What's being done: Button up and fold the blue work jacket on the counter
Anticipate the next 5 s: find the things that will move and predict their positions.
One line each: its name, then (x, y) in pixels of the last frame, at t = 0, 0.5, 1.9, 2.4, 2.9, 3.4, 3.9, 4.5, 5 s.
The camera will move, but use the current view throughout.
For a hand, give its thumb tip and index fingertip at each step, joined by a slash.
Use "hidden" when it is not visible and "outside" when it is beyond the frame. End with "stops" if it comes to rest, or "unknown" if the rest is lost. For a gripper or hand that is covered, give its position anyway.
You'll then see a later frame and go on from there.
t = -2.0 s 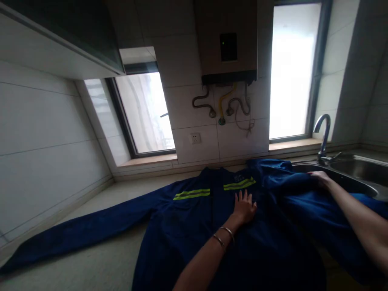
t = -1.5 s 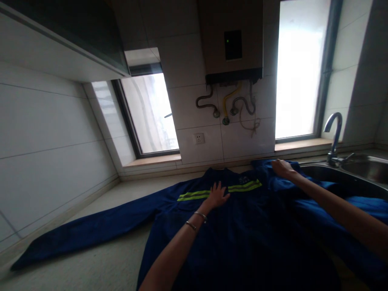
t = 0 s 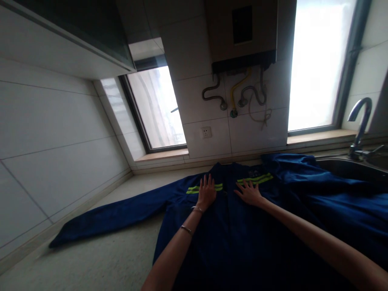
blue work jacket: (233, 225) (233, 225) (236, 229) (238, 236) (241, 234) (240, 234) (239, 228) (238, 226) (240, 232)
right hand: (235, 192)/(237, 183) (233, 184)/(234, 177) outside outside (302, 269)/(296, 274) outside/(294, 273) (314, 271)/(316, 258) (309, 274)/(309, 254) (308, 277)/(306, 256)

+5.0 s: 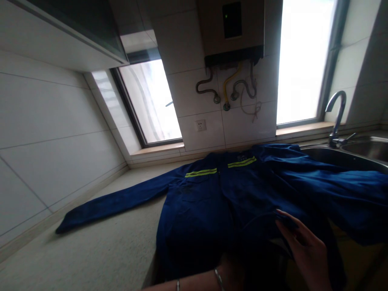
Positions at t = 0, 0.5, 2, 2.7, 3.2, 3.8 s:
right hand: (278, 224)/(279, 213) (275, 227)/(274, 213) (258, 233)/(256, 228) (257, 237)/(252, 232) (256, 240)/(252, 234) (262, 242)/(255, 234)

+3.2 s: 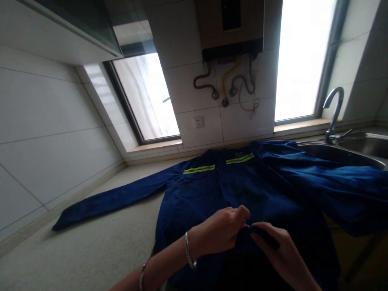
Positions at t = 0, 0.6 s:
left hand: (245, 229)/(250, 224) (250, 254)/(234, 232)

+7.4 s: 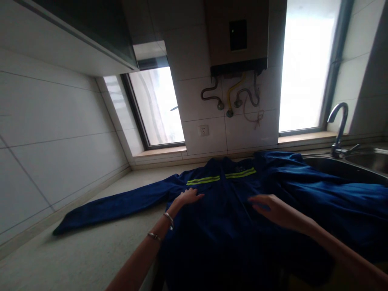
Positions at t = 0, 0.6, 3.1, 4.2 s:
left hand: (204, 196)/(198, 192) (207, 183)/(206, 176) (199, 173)/(192, 182) (245, 241)/(241, 246)
right hand: (250, 198)/(245, 191) (236, 176)/(237, 172) (282, 264)/(281, 257) (273, 253)/(263, 239)

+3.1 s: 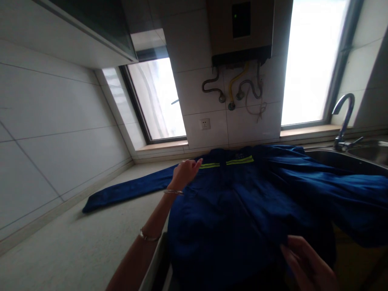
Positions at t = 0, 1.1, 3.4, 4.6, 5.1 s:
blue work jacket: (238, 198) (237, 198) (234, 199) (231, 201) (231, 203)
left hand: (201, 164)/(195, 173) (246, 225)/(243, 229) (222, 199)/(219, 187) (226, 208)/(221, 189) (226, 208)/(221, 189)
right hand: (281, 246)/(281, 241) (273, 236)/(264, 223) unknown

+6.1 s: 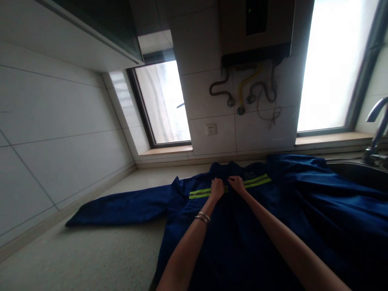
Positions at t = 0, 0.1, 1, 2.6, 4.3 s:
left hand: (223, 183)/(222, 185) (224, 183)/(223, 185) (223, 181)/(220, 176) (227, 182)/(222, 176) (227, 184)/(224, 179)

